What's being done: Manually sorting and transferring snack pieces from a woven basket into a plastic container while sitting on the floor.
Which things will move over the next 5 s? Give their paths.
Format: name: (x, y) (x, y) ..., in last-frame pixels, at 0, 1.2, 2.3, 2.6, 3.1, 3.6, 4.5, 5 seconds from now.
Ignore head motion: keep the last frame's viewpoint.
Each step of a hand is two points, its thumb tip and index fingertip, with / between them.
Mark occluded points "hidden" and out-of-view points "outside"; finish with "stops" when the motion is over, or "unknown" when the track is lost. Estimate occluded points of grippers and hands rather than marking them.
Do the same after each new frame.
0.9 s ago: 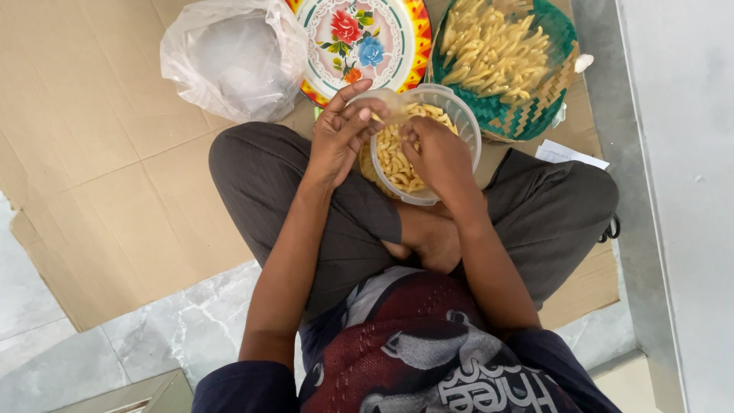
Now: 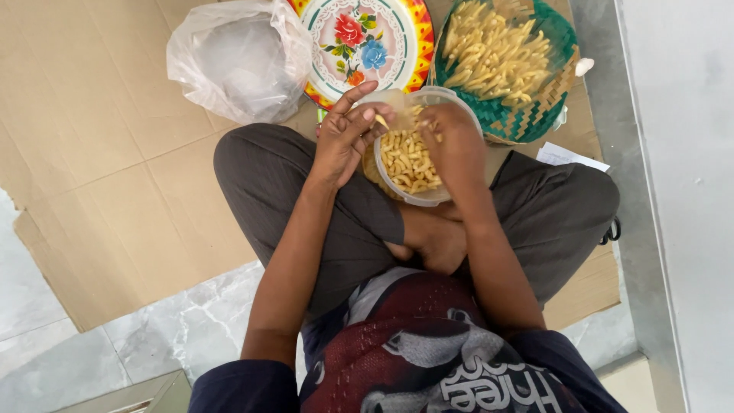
yellow snack stick: hidden hidden hidden hidden hidden hidden (420, 105) (387, 100)
left hand: (370, 112)/(370, 83) (374, 114)/(375, 82) (374, 118)/(381, 94) stops
right hand: (421, 131)/(422, 118) (393, 119)/(383, 104) (392, 116)/(379, 107) (464, 99)/(445, 94) (434, 148)/(438, 160) (435, 152)/(442, 154) (432, 110)/(433, 97) (397, 108)/(413, 106)

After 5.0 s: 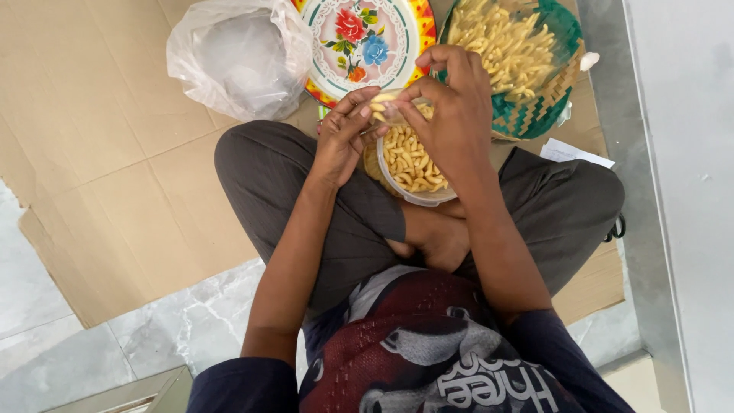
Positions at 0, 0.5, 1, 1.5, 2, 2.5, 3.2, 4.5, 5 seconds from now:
yellow snack stick: (385, 98) (378, 98) (365, 99) (364, 95) (368, 99) hidden hidden hidden hidden
curved yellow snack stick: hidden hidden hidden hidden hidden (404, 91) (387, 104) hidden hidden
left hand: (367, 110)/(375, 90) (364, 110)/(369, 89) (365, 111)/(372, 90) (351, 102)/(362, 86) (355, 102)/(367, 90) (362, 107)/(372, 93) stops
right hand: (396, 106)/(411, 103) (407, 111)/(403, 102) (392, 117)/(381, 99) (409, 146)/(406, 141) (417, 127)/(421, 124) (415, 97)/(426, 96) (396, 103)/(402, 103) (400, 106)/(383, 97) (402, 110)/(390, 102)

